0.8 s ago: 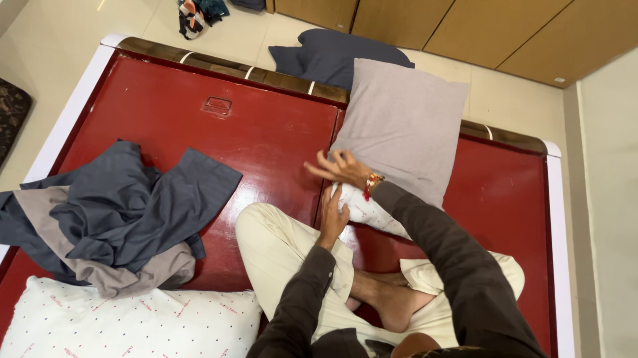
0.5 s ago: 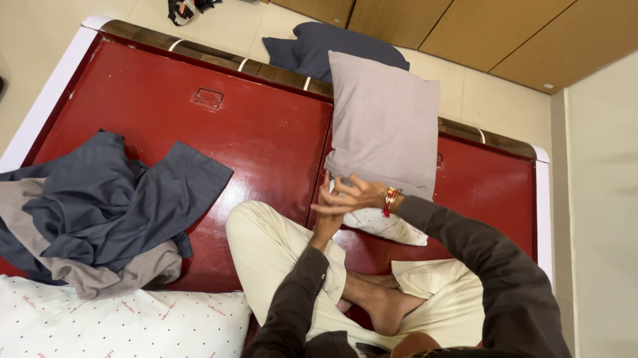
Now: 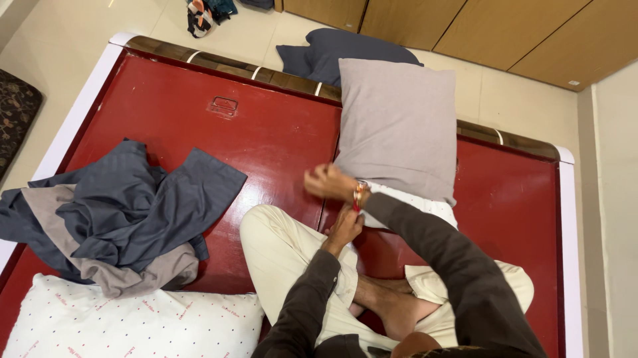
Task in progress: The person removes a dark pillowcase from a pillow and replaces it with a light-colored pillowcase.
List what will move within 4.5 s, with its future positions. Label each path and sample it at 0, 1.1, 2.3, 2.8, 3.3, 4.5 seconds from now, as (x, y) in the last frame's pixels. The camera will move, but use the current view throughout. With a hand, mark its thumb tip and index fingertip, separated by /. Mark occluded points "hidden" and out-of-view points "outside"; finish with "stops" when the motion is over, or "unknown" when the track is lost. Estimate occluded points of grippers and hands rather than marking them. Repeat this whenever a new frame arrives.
pillow in light grey pillowcase: (397, 142) (392, 148) (405, 147) (421, 151) (416, 144) (410, 139)
left hand: (361, 216)/(363, 201) (360, 212)/(352, 193) (400, 232)/(430, 218) (440, 212)/(444, 208) (407, 210)/(415, 203) (362, 208)/(360, 191)
right hand: (323, 181)/(309, 176) (441, 208)/(445, 189) (437, 227)/(447, 213) (452, 229)/(463, 214) (452, 227)/(473, 214) (364, 188)/(360, 179)

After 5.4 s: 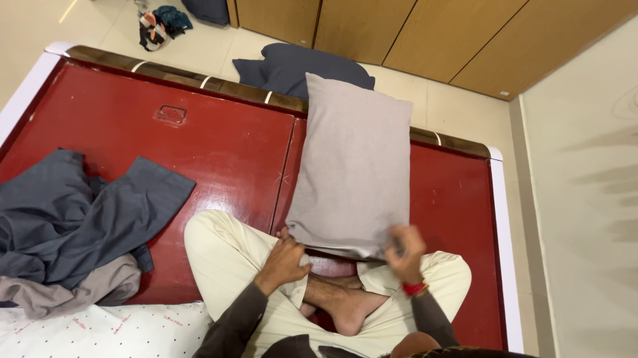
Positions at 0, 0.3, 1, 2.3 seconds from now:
pillow in light grey pillowcase: (353, 167) (353, 172) (370, 175) (365, 180)
left hand: (311, 261)/(300, 252) (306, 213)/(297, 216) (353, 162)/(354, 140) (314, 175)/(303, 155)
right hand: (391, 243)/(392, 233) (387, 217)/(384, 231) (388, 180)/(402, 155) (411, 203)/(426, 185)

